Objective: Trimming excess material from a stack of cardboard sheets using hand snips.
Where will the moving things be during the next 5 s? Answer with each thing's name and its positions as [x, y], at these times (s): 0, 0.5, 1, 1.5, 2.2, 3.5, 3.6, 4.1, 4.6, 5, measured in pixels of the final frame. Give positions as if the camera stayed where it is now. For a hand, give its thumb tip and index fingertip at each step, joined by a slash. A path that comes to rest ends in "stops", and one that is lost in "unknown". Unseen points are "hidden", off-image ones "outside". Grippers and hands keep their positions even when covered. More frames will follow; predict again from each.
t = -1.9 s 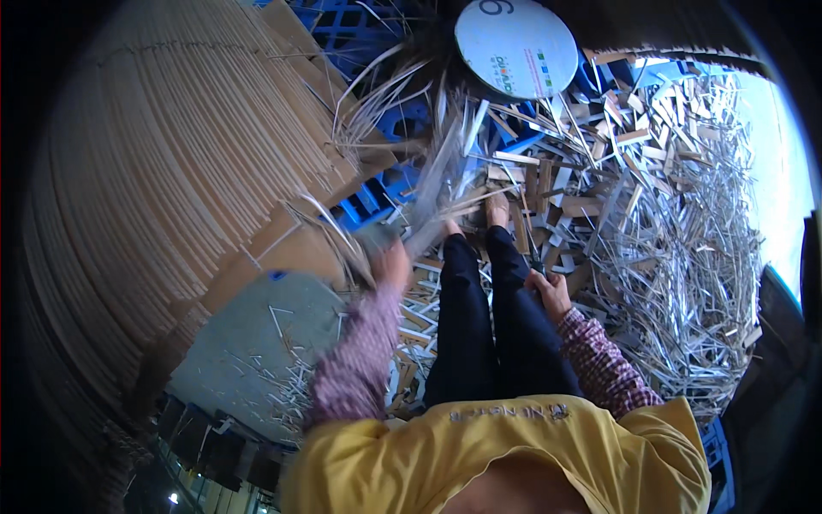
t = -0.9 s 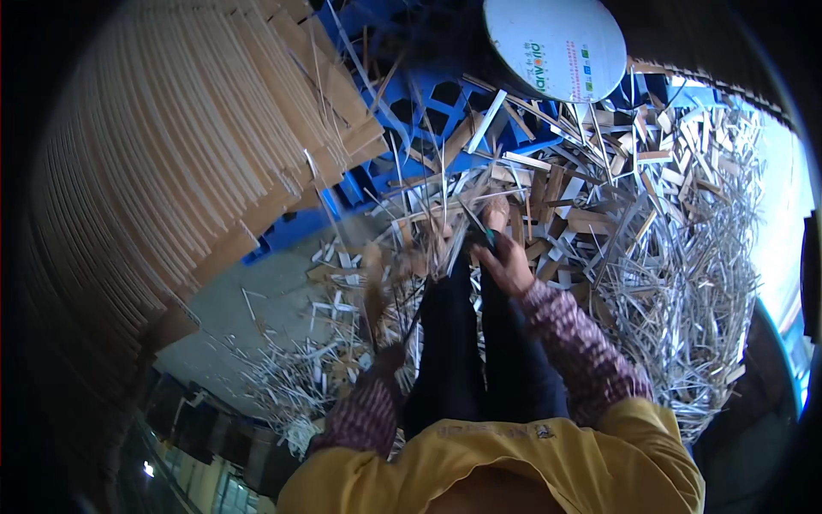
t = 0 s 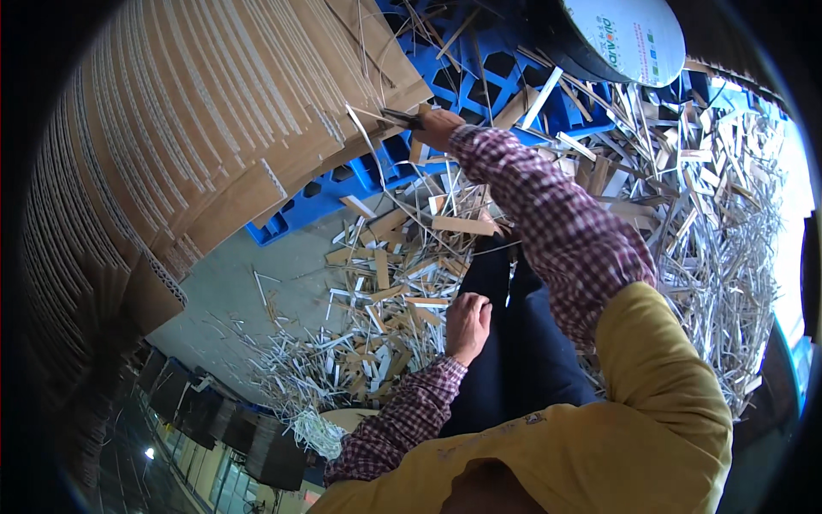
dark metal hand snips: [402, 120] [379, 126] [393, 134] [399, 136] [465, 222] [399, 164] [432, 217] [435, 221] [438, 226] [448, 177]
left hand: [487, 308]/[483, 303] [499, 290]/[494, 281] [500, 287]/[497, 278] [497, 286]/[494, 276] [498, 294]/[493, 282] [510, 248]/[507, 227] unknown
right hand: [419, 141]/[425, 137] [411, 146]/[422, 141] [419, 158]/[426, 150] [414, 160]/[426, 153] [477, 238]/[484, 229] [435, 178]/[432, 176] [453, 201]/[450, 198] [470, 199]/[470, 193] [466, 228]/[468, 221] [473, 184]/[474, 179]

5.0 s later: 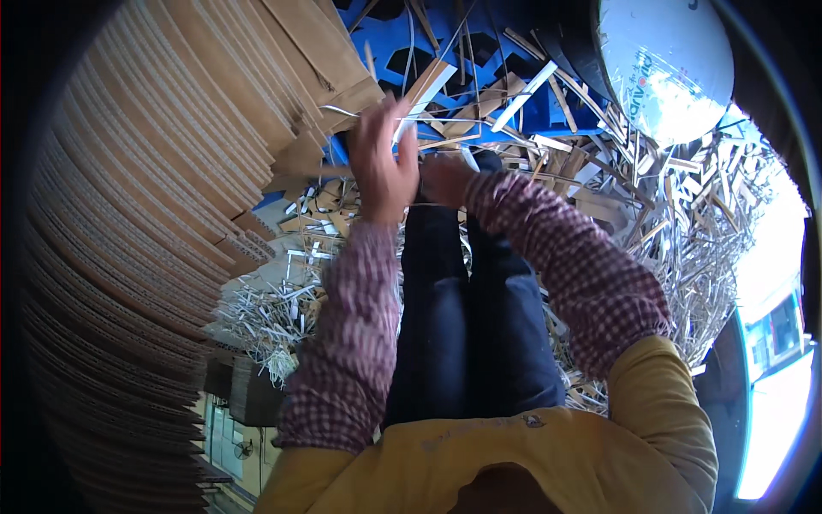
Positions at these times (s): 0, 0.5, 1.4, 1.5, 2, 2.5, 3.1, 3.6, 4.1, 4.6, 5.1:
dark metal hand snips: [406, 174] [425, 107] [381, 193] [398, 219] [410, 180] [382, 162] [345, 141] [342, 143] [342, 129] [442, 207] [357, 331]
left hand: [411, 128]/[405, 110] [388, 223]/[385, 212] [343, 202]/[331, 184] [345, 193]/[336, 176] [344, 228]/[336, 214] [424, 275]/[420, 256] [440, 274]/[438, 255] [441, 272]/[439, 254] [437, 274]/[436, 256] [425, 275]/[424, 261] [443, 343]/[441, 330]
right hand: [433, 182]/[435, 174] [451, 132]/[449, 123] [407, 203]/[408, 195] [422, 218]/[425, 207] [431, 194]/[429, 187] [417, 219]/[416, 212] [379, 177]/[377, 170] [375, 164]/[374, 158] [371, 147]/[366, 141] [455, 231]/[462, 221] [385, 315]/[385, 307]

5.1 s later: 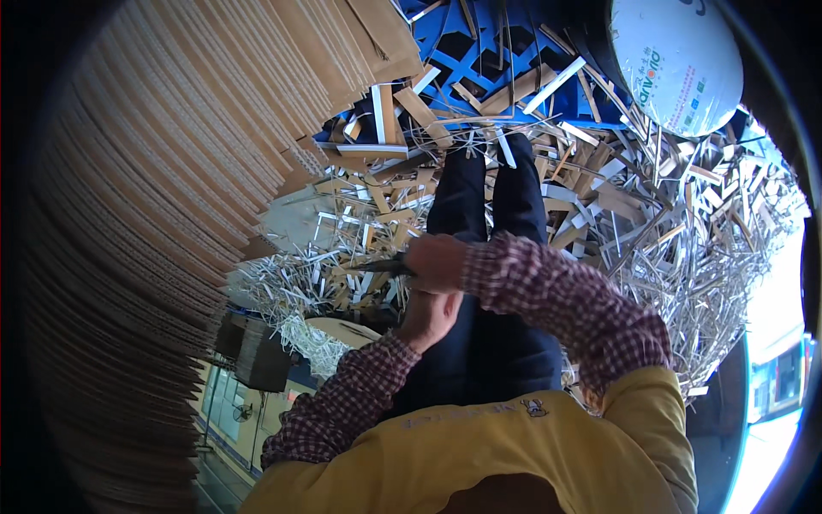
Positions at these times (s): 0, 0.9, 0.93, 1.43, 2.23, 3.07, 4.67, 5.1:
dark metal hand snips: [384, 266] [434, 231] [433, 229] [401, 185] [475, 220] [377, 227] outside [549, 381]
brown rectangular cardboard offcut: hidden hidden hidden hidden [280, 226] [306, 270] hidden hidden
left hand: [462, 290]/[462, 276] [482, 311]/[487, 298] [483, 311]/[488, 298] [474, 310]/[477, 298] [274, 185]/[277, 188] [342, 280]/[341, 274] outside/[204, 509] [310, 369]/[316, 349]
right hand: [413, 255]/[414, 249] [452, 257]/[455, 239] [447, 240]/[449, 222] [446, 223]/[445, 207] [494, 245]/[498, 232] [427, 278]/[430, 250] outside [531, 418]/[572, 363]

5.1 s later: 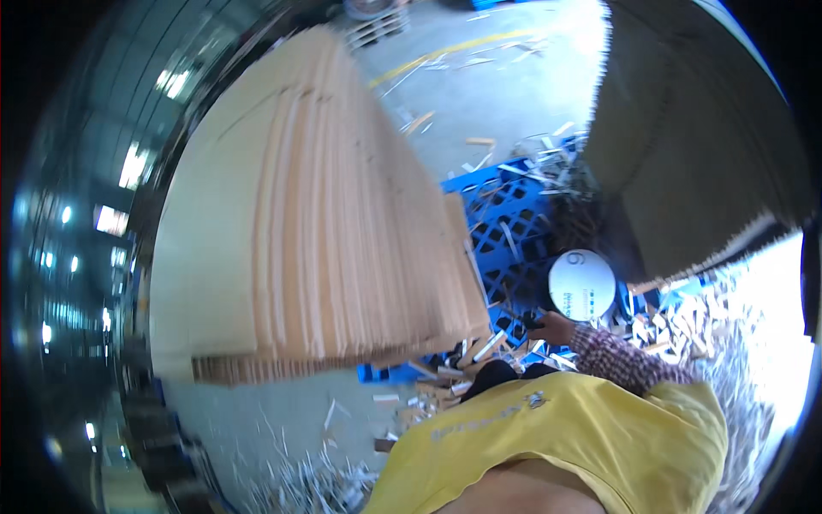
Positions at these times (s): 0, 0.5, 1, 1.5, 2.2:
dark metal hand snips: [525, 321] [579, 374] [568, 442] [582, 410] [542, 346]
dark bucket with white lid marked 6: [581, 284] [581, 284] [586, 285] [559, 328] [437, 419]
left hand: [426, 407]/[430, 405] [528, 303]/[521, 299] [557, 289]/[558, 293] [540, 331]/[539, 332] [434, 422]/[434, 418]
right hand: [527, 337]/[536, 337] [570, 380]/[571, 383] [561, 445]/[561, 455] [577, 415]/[574, 420] [541, 361]/[545, 362]

